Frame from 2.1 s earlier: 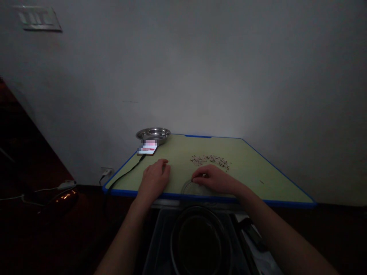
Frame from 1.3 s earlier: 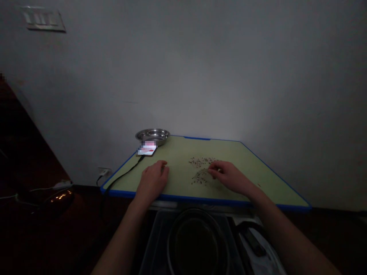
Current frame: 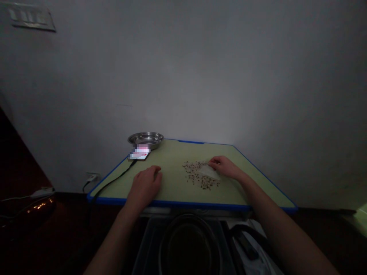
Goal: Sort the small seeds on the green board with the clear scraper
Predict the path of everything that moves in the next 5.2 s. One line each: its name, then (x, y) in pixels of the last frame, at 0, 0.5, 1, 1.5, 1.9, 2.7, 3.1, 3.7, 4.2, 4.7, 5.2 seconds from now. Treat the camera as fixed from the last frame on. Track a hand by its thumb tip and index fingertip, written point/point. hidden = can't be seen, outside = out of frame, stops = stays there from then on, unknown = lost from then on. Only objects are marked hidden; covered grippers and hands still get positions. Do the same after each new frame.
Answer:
clear plastic protractor scraper: (209, 171) (225, 188) (223, 198) (220, 190) (226, 188) (220, 192) (216, 194) (212, 190) (218, 195) (215, 193) (206, 190)
right hand: (210, 164)/(210, 169) (218, 176)/(219, 181) (223, 188)/(222, 193) (225, 184)/(224, 189) (229, 181)/(228, 186) (219, 183)/(218, 187) (218, 184)/(217, 189) (214, 182)/(212, 187) (219, 184)/(217, 189) (215, 184)/(214, 188) (210, 183)/(208, 187)

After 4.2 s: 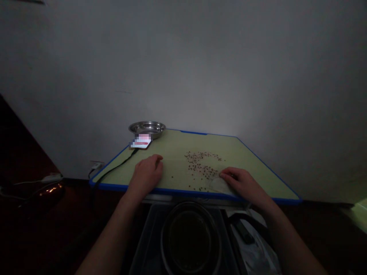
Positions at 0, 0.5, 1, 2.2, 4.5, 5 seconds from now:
clear plastic protractor scraper: (220, 185) (217, 183) (208, 179) (150, 158) (166, 178) (188, 181)
left hand: (161, 163)/(163, 159) (161, 163)/(163, 159) (161, 162)/(162, 159) (146, 162)/(146, 160) (163, 181)/(165, 174) (180, 184)/(184, 176)
right hand: (221, 174)/(219, 179) (218, 174)/(216, 178) (212, 173)/(210, 177) (210, 158)/(208, 158) (255, 170)/(256, 172) (255, 170)/(256, 172)

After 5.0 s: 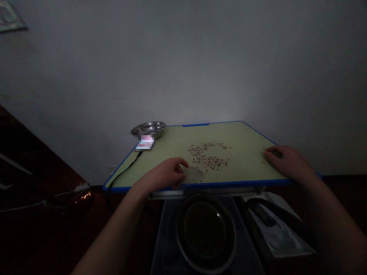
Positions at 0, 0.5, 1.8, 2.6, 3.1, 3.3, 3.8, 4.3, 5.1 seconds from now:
clear plastic protractor scraper: (192, 174) (190, 170) (200, 160) (195, 130) (203, 143) (201, 145) (191, 151) (195, 174) (206, 163)
scattered small dark seeds: (208, 156) (208, 156) (213, 155) (211, 149) (212, 150) (211, 152) (211, 153) (209, 154) (215, 153)
left hand: (184, 179)/(188, 170) (182, 169)/(185, 165) (198, 158)/(199, 160) (191, 130)/(191, 131) (197, 140)/(197, 142) (197, 142)/(197, 143) (184, 150)/(187, 150) (189, 170)/(193, 168) (201, 161)/(205, 159)
right hand: (264, 152)/(265, 154) (264, 152)/(266, 153) (263, 152)/(263, 152) (263, 151)/(264, 152) (263, 151)/(263, 152) (263, 151)/(263, 152) (256, 147)/(253, 146) (251, 152)/(250, 152) (252, 152)/(249, 153)

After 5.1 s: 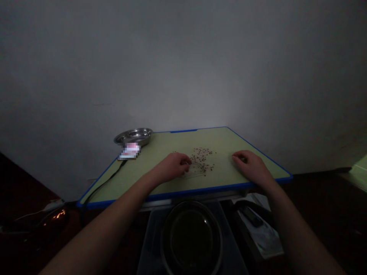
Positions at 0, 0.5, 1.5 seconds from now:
clear plastic protractor scraper: (192, 170) (197, 180) (200, 167)
left hand: (187, 168)/(192, 166) (190, 174)/(196, 174) (178, 172)/(177, 164)
right hand: (234, 157)/(233, 158) (234, 157)/(233, 158) (208, 168)/(207, 166)

